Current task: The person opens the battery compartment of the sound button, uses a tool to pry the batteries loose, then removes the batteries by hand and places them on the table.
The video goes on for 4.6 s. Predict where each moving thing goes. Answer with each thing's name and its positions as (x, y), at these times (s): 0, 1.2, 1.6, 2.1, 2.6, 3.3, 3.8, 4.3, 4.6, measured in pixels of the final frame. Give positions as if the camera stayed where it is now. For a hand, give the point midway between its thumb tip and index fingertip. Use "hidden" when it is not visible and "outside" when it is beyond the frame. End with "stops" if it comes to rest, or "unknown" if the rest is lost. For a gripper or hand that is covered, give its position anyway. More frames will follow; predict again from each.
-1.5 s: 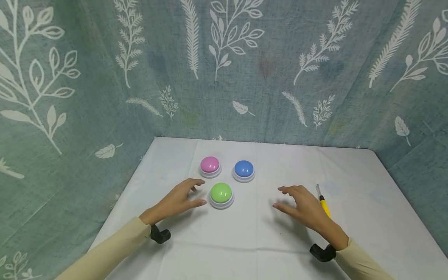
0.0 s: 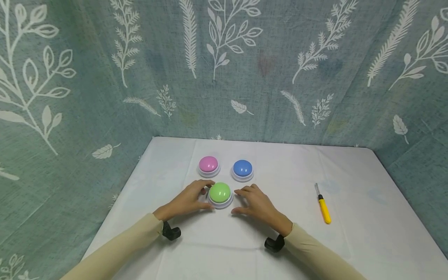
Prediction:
green sound button with white base: (221, 195) (220, 195) (221, 194) (226, 194) (229, 196) (230, 193) (232, 193) stops
left hand: (207, 194) (209, 194) (210, 193) (215, 194) (219, 194) (221, 193) (222, 193) stops

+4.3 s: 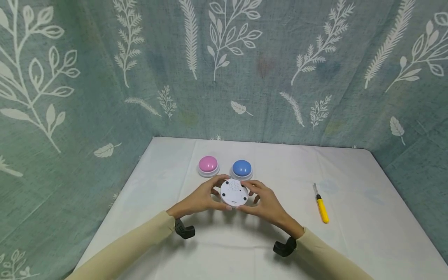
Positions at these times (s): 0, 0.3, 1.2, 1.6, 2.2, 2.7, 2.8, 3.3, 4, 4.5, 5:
green sound button with white base: (234, 193) (234, 194) (231, 199) (230, 201) stops
white battery cover: (234, 198) (234, 199) (231, 203) (231, 205) stops
left hand: (223, 193) (224, 195) (222, 198) stops
right hand: (230, 195) (230, 196) (229, 200) (222, 207) stops

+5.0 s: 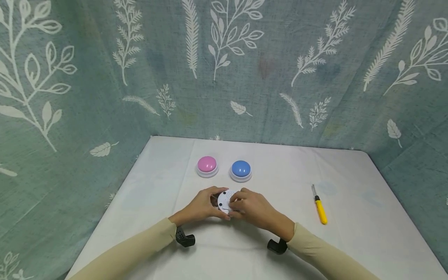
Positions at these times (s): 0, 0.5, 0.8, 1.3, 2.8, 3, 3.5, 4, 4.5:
white battery cover: (227, 206) (229, 206) (226, 204) (226, 203) (254, 195) (261, 195) (277, 192) (285, 192) (290, 196)
right hand: (222, 210) (222, 210) (219, 210) (218, 208) (253, 197) (260, 197) (274, 195) (282, 196) (285, 199)

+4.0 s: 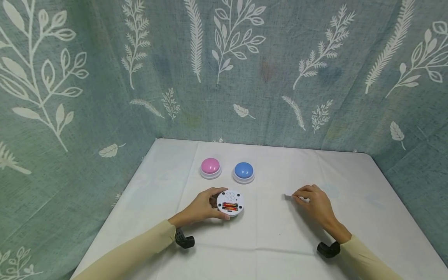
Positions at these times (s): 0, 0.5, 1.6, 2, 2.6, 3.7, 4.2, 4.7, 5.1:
white battery cover: (288, 193) (293, 197) (294, 199) stops
right hand: (285, 198) (288, 200) (289, 204) (297, 203) (308, 207) (314, 213) (318, 212) (319, 207) (312, 205)

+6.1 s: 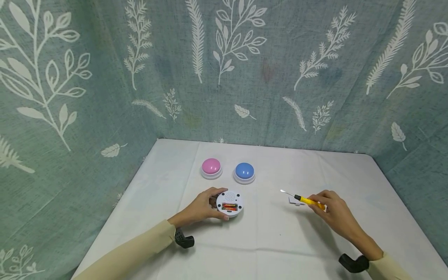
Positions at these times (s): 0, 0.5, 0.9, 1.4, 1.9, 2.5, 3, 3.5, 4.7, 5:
yellow-handled pry tool: (305, 200) (296, 199) (288, 201) (276, 204) (262, 204) (257, 202) (252, 199) (253, 199) (253, 197) (257, 200)
right hand: (300, 203) (292, 202) (284, 202) (272, 204) (258, 205) (253, 203) (249, 196) (247, 198) (247, 196) (252, 200)

